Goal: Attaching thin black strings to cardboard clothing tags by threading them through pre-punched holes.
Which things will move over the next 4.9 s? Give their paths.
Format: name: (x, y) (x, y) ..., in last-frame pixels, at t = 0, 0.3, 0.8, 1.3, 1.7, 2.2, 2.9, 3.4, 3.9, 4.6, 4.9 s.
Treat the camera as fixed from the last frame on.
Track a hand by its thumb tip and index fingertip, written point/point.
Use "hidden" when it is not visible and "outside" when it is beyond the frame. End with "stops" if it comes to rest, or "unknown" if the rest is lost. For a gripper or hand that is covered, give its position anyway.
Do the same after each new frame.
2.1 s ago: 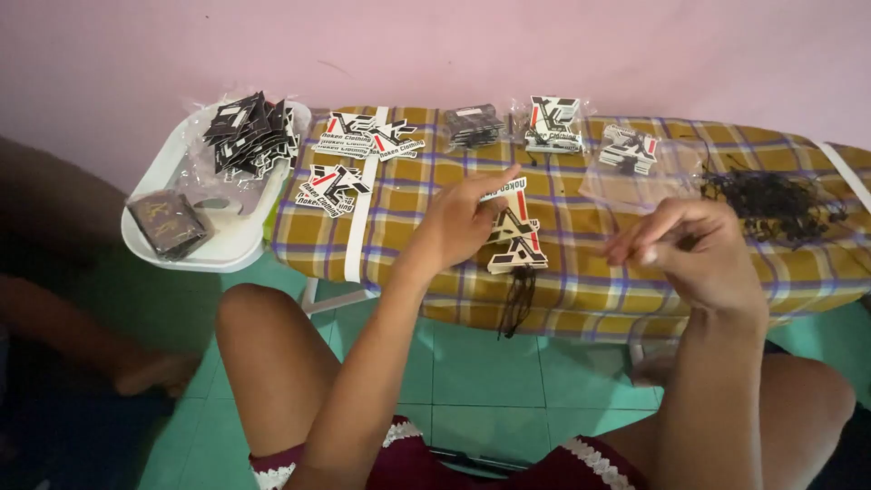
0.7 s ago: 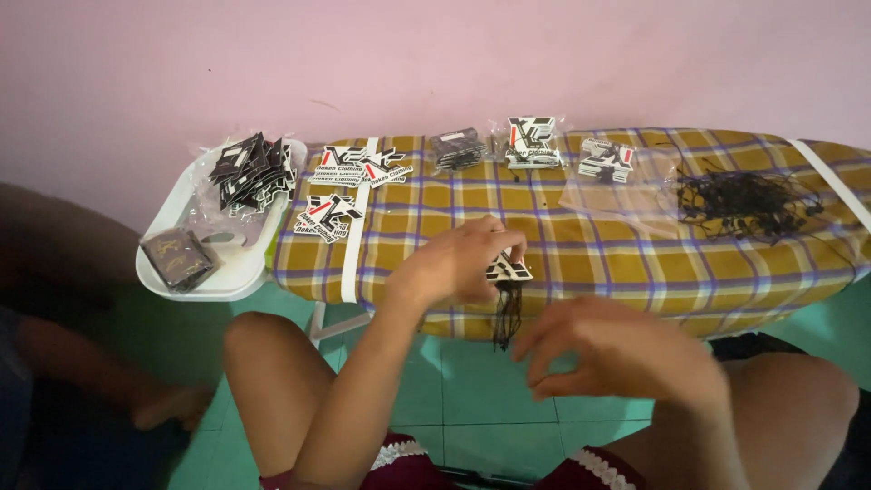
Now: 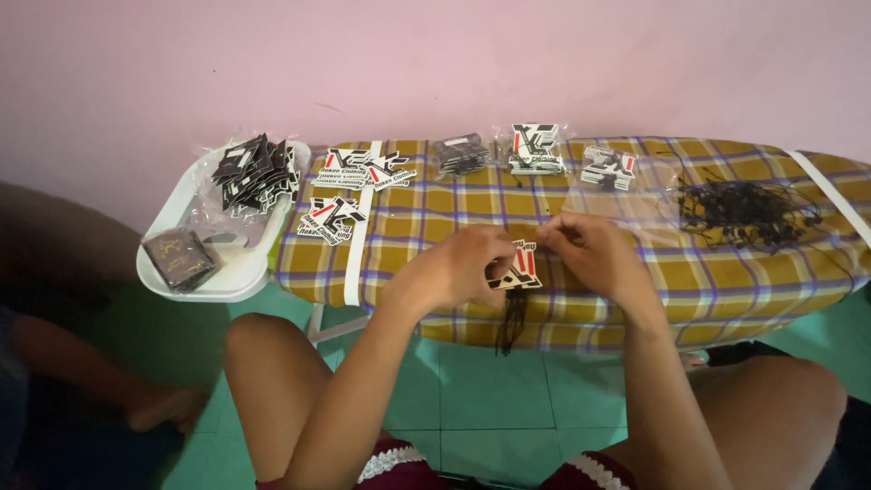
stack of clothing tags with black strings: (516, 269) (523, 269) (521, 248) (516, 249) (517, 264) (501, 246) (501, 247) (506, 251) stops
left hand: (495, 298)/(491, 284) (507, 297)/(487, 293) (540, 309)/(515, 260) (537, 288)/(528, 286) (530, 278)/(534, 283) (520, 273)/(520, 262) (527, 262)/(509, 265) (521, 268)/(511, 268) (518, 267)/(510, 260) (516, 270)/(507, 269) (516, 269)/(506, 267)
right hand: (539, 241)/(539, 247) (521, 261)/(549, 259) (521, 243)/(546, 217) (511, 252)/(530, 236) (508, 316)/(505, 222) (513, 303)/(506, 209) (502, 239)/(510, 222) (503, 246)/(511, 222) (503, 242)/(511, 215) stops

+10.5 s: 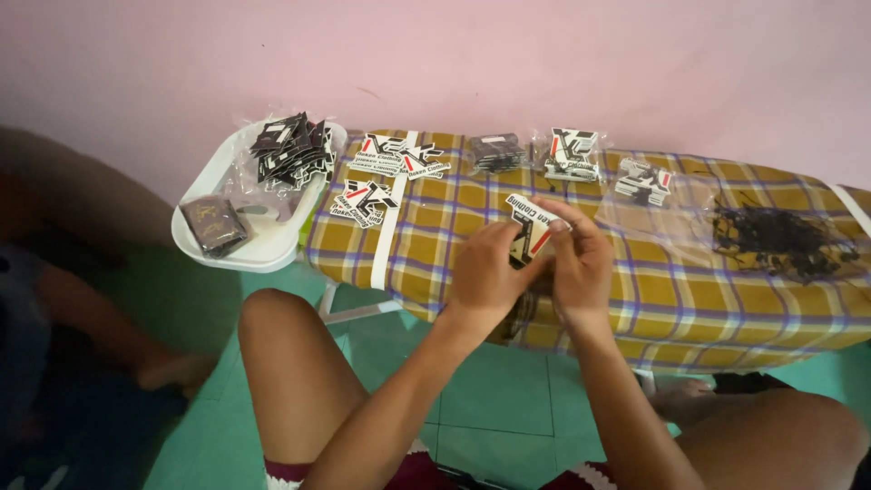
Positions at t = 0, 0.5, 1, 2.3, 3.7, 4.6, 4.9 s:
stack of clothing tags with black strings: (532, 231) (516, 262) (514, 269) (466, 230) (521, 265) (476, 253) (474, 248)
left hand: (553, 261)/(526, 236) (512, 270)/(522, 270) (545, 272)/(555, 258) (482, 215)/(491, 175) (532, 266)/(545, 228) (509, 260)/(498, 196) (505, 252)/(490, 196)
right hand: (554, 220)/(541, 202) (538, 242)/(519, 232) (531, 264)/(525, 223) (591, 247)/(588, 225) (505, 305)/(539, 274) (475, 327)/(497, 212) (475, 291)/(467, 231)

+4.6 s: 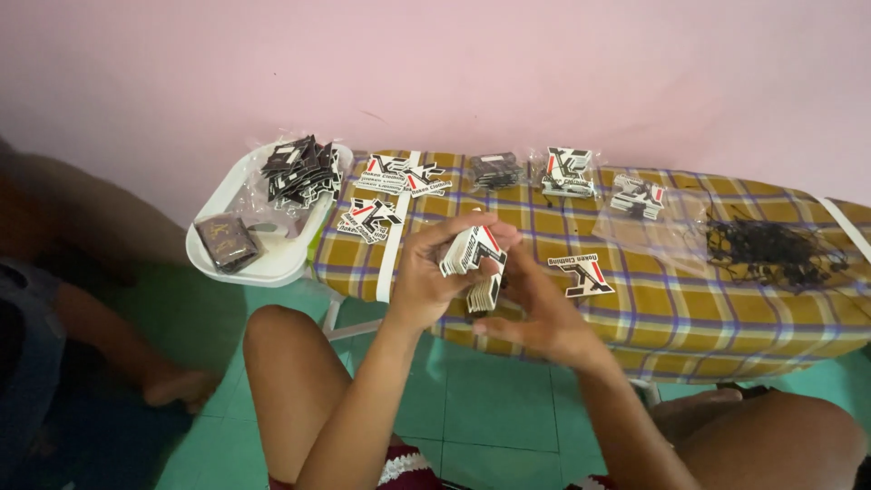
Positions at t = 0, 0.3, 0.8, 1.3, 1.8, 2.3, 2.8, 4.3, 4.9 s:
stack of clothing tags with black strings: (478, 267) (476, 262) (433, 225) (451, 232) (492, 333) (540, 317) (520, 279) (516, 271) (525, 272)
left hand: (509, 272)/(497, 213) (505, 265)/(490, 212) (435, 214)/(426, 181) (451, 223)/(457, 183) (506, 350)/(552, 302) (543, 332)/(551, 261) (519, 283)/(540, 242) (520, 275)/(530, 236) (550, 284)/(548, 252)
right hand: (478, 338)/(497, 228) (478, 303)/(469, 246) (502, 283)/(499, 307) (576, 306)/(565, 303) (575, 303)/(587, 333) (555, 314)/(553, 311) (519, 282)/(527, 296) (540, 278)/(534, 278) (538, 282)/(545, 287)

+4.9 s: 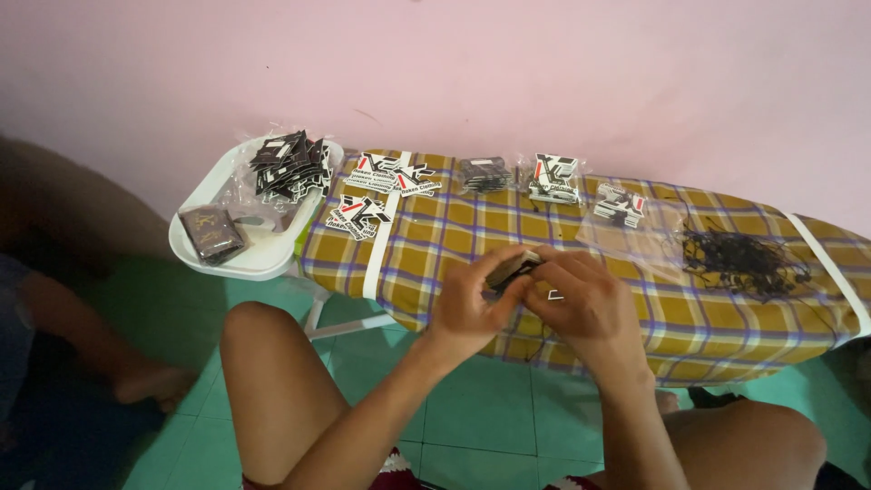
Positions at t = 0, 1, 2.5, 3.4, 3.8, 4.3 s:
stack of clothing tags with black strings: (512, 271) (526, 263) (496, 252) (492, 221) stops
left hand: (535, 283)/(535, 252) (515, 267)/(527, 245) (495, 260)/(494, 225) (483, 211)/(466, 170) (393, 199)/(393, 172) (457, 231)/(471, 214)
right hand: (523, 282)/(530, 286) (526, 273)/(528, 256) (492, 274)/(501, 271) (496, 255)/(483, 207) (495, 236)/(479, 201) (567, 250)/(563, 192)

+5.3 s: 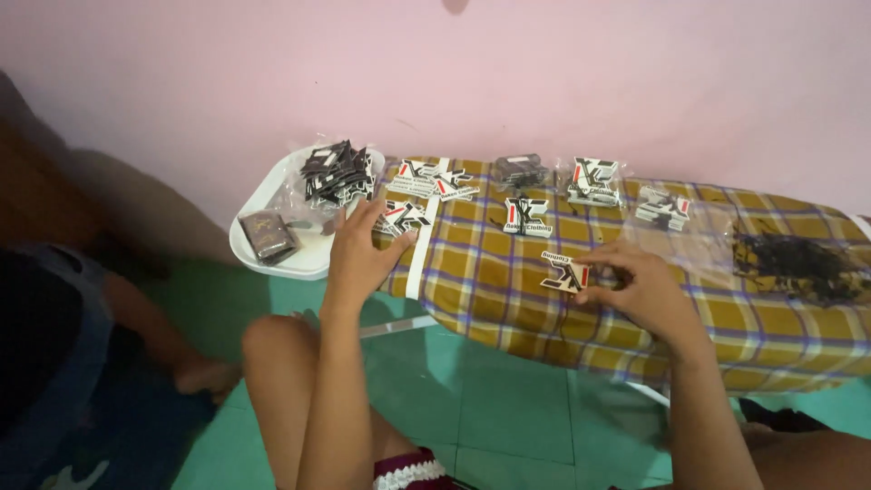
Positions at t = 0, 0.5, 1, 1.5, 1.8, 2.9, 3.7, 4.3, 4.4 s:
white, black and red logo tag: (403, 216) (408, 216) (402, 207) (407, 204) (488, 233) (548, 267) (526, 245) (536, 256) (534, 260)
thin black string: hidden hidden hidden hidden (780, 247) (601, 264) (554, 274) hidden hidden
left hand: (416, 236)/(385, 208) (412, 225)/(407, 200) (402, 218)/(396, 180) (414, 204)/(410, 193) (494, 243)/(495, 225) (559, 275)/(542, 285) (534, 252)/(530, 257) (536, 260)/(532, 255) (539, 262)/(535, 254)
right hand: (575, 306)/(574, 266) (770, 268)/(771, 268) (752, 283)/(754, 282) (790, 261)/(789, 263) (790, 245)/(785, 248) (605, 260)/(604, 256) (565, 289)/(554, 267) (606, 275)/(606, 249) (560, 289)/(559, 249)

